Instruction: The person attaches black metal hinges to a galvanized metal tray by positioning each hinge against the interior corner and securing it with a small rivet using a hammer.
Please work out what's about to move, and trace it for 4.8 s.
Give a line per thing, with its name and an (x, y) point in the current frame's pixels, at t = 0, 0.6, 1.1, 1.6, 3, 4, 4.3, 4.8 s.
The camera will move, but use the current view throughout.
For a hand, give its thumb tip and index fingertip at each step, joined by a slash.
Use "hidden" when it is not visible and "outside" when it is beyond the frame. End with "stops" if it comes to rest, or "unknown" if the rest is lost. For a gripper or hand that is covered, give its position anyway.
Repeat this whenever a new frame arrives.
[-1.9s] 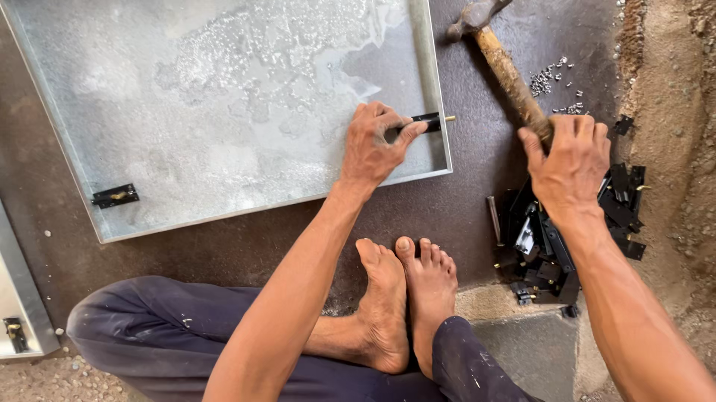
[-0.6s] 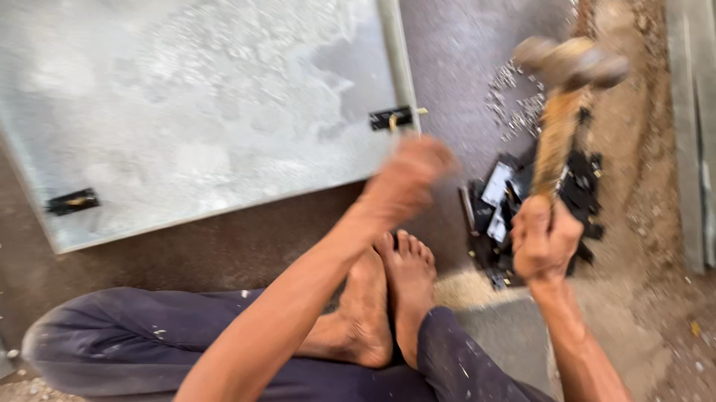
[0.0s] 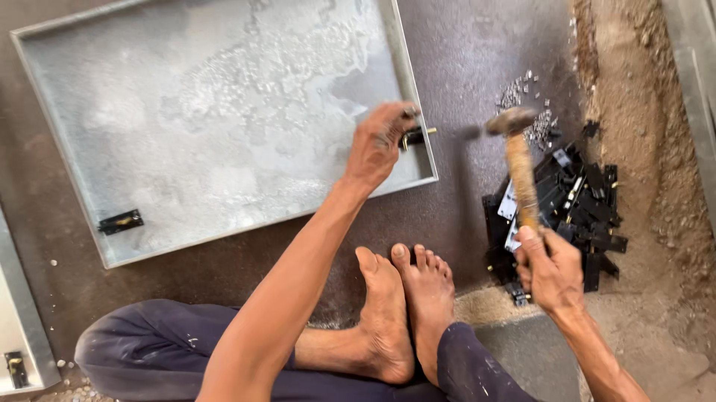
ball-peen hammer with wooden handle: (521, 179) (477, 189) (508, 235) (511, 200) (520, 230) (459, 189) (515, 247) (523, 255)
thin steel punch: (407, 114) (414, 142) (457, 166) (450, 152) (438, 218) stops
thick bolt-shaped steel punch: hidden outside outside hidden (407, 123) (406, 133) (387, 171) (468, 288)
left hand: (411, 119)/(417, 104) (408, 140)/(421, 130) (452, 171)/(443, 166) (450, 174)/(441, 165) (401, 132)/(411, 112) (397, 130)/(407, 115) (413, 181)/(406, 155) (374, 215)/(351, 185)
right hand: (527, 229)/(516, 245) (511, 237)/(511, 263) (538, 281)/(551, 273) outside (529, 292)/(527, 280) (475, 227)/(477, 253) (531, 281)/(549, 281) (501, 140)/(505, 135)

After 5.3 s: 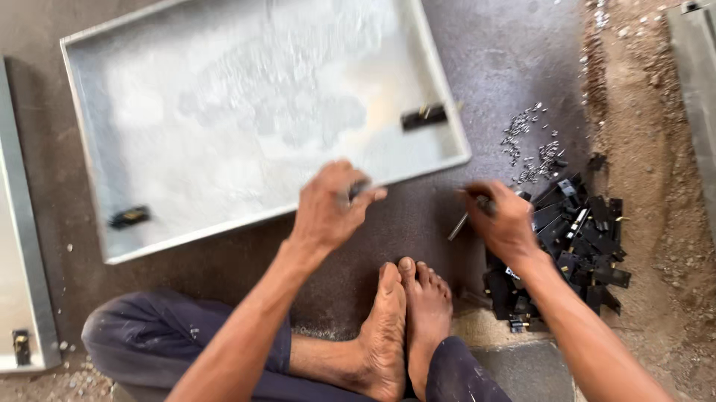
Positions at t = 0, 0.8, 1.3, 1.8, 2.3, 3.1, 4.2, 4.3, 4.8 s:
ball-peen hammer with wooden handle: (539, 261) (539, 261) (539, 261) (539, 261) (526, 254) (445, 186) (435, 173) (445, 166) (464, 146)
galvanized tray with mottled surface: (263, 112) (263, 122) (266, 120) (259, 111) (261, 129) (253, 126) (244, 108) stops
black hinge with brass pin: (424, 117) (441, 96) (427, 134) (437, 91) (421, 127) (424, 119) stops
left hand: (384, 190)/(367, 190) (394, 178)/(382, 179) (391, 196)/(380, 191) (385, 173)/(373, 164) (386, 197)/(379, 189) (389, 194)/(384, 187) (410, 104)/(401, 99) (409, 111)/(400, 104) (395, 114)/(398, 109)
right hand: (468, 199)/(470, 185) (464, 203)/(467, 189) (480, 187)/(484, 180) (427, 172)/(446, 147) (535, 278)/(566, 265) (473, 234)/(473, 256) (467, 223)/(472, 252) (476, 223)/(474, 251) (489, 215)/(480, 239)

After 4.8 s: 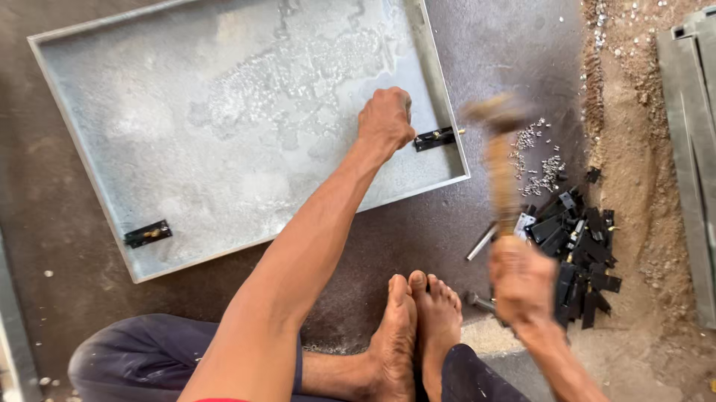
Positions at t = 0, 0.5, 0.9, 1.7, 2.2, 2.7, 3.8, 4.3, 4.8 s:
ball-peen hammer with wooden handle: (503, 179) (563, 157) (564, 150) (501, 220) (486, 182) (483, 265) stops
galvanized tray with mottled surface: (252, 123) (252, 123) (252, 123) (252, 123) (252, 123) (241, 225) outside outside outside
black hinge with brass pin: (434, 138) (434, 138) (434, 138) (434, 138) (434, 138) (409, 254) hidden hidden hidden
left hand: (397, 126)/(401, 121) (401, 128)/(403, 121) (402, 128)/(402, 119) (411, 137)/(403, 130) (418, 132)/(393, 132) (248, 279)/(238, 267) (75, 257)/(73, 261) (529, 189)/(531, 163) outside
right hand: (506, 237)/(493, 257) (535, 246)/(518, 258) (529, 243)/(507, 263) (507, 273)/(500, 290) (452, 233)/(462, 204) (369, 293)/(361, 280) (175, 265)/(166, 256) (633, 99)/(650, 73) outside

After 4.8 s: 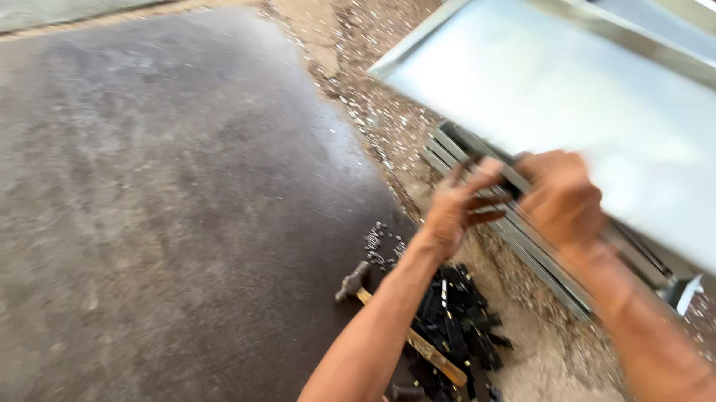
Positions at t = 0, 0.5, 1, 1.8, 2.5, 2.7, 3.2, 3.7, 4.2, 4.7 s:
ball-peen hammer with wooden handle: (412, 337) (412, 337) (412, 337) (412, 337) (412, 337) (412, 337) (412, 337) (412, 337) (394, 326) (337, 266)
galvanized tray with a row of white spots: (571, 112) (182, 268) (147, 356) (148, 348) stops
black hinge with brass pin: hidden hidden hidden (278, 259) (213, 237) (223, 234) (223, 227) (231, 221) (224, 227) (228, 237)
left hand: (494, 174)/(495, 178) (139, 374)/(148, 345) (267, 396)/(248, 396) (263, 280)/(251, 255) (229, 271)/(223, 252) (244, 264)/(241, 247) (253, 255)/(247, 242) (257, 247)/(252, 240) (259, 250)/(247, 247) (260, 254)/(252, 255)
right hand: (510, 179)/(509, 169) (320, 357)/(306, 342) (410, 297)/(393, 278) (359, 247)/(362, 238) (317, 242)/(317, 239) (283, 235)/(283, 233) (271, 230)/(274, 229) (267, 239)/(281, 241) (361, 319)/(376, 300) (318, 278)/(333, 295)

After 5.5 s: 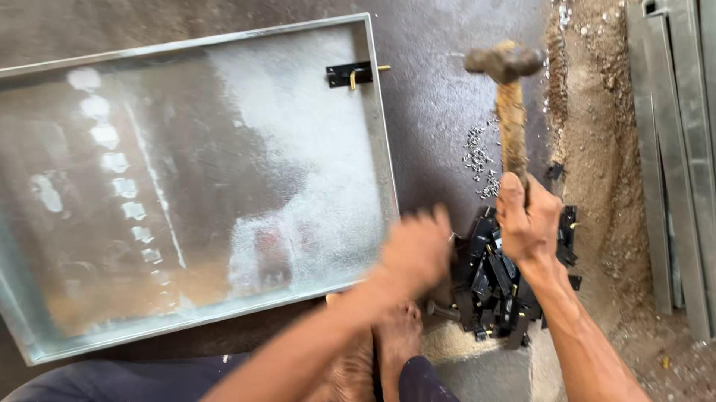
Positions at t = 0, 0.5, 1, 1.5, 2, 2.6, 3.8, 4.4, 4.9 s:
ball-peen hammer with wooden handle: (511, 128) (491, 158) (509, 131) (522, 163) (512, 209) (490, 216) (446, 117) (495, 292) (495, 292)
galvanized tray with a row of white spots: (190, 184) (190, 184) (190, 184) (190, 184) (190, 184) (190, 184) (190, 184) (190, 184) (229, 204)
black hinge with brass pin: (350, 75) (350, 75) (350, 75) (350, 75) (350, 75) (350, 75) (350, 75) (350, 75) (374, 86)
thin steel punch: (410, 154) (367, 58) (381, 69) (382, 90) (491, 242) stops
thick bolt-shaped steel punch: (443, 312) (443, 312) (443, 312) (443, 312) (424, 214) (391, 53) (385, 43) hidden hidden
left hand: (433, 246)/(429, 218) (379, 70)/(383, 52) (379, 77)/(384, 60) (392, 99)/(395, 89) (445, 317)/(455, 301) (397, 64)/(401, 40) (381, 45)/(383, 32) (384, 102)/(375, 93) (317, 313)/(301, 294)
right hand: (509, 176)/(503, 201) (498, 207)/(493, 231) (494, 172)/(493, 187) (529, 207)/(524, 234) (523, 252)/(524, 279) (499, 265)/(490, 259) (461, 177)/(460, 182) (532, 192)/(547, 184) (507, 163)/(511, 160)

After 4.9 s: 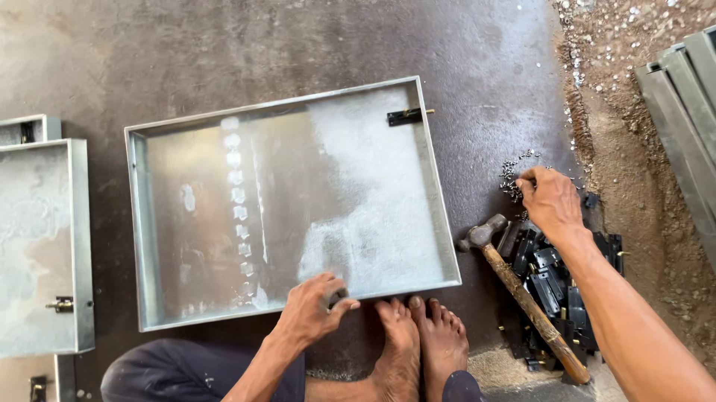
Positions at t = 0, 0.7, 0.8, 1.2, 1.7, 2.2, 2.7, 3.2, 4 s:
ball-peen hammer with wooden handle: (526, 299) (526, 299) (526, 299) (526, 299) (526, 259) (549, 277) (485, 199) (491, 195) (516, 169)
galvanized tray with a row of white spots: (293, 203) (286, 217) (291, 214) (280, 186) (294, 210) stops
left hand: (356, 303)/(342, 287) (358, 308)/(338, 306) (366, 314)/(347, 310) (323, 244)/(305, 254) (367, 304)/(352, 304) (359, 210)/(354, 205) (409, 126)/(387, 97) stops
right hand: (520, 179)/(525, 178) (523, 200)/(525, 197) (517, 207)/(520, 199) (465, 183)/(466, 173) (500, 252)/(522, 234) (540, 291)/(563, 287) (474, 221)/(476, 244) (477, 211)/(476, 241) (478, 196)/(472, 222)

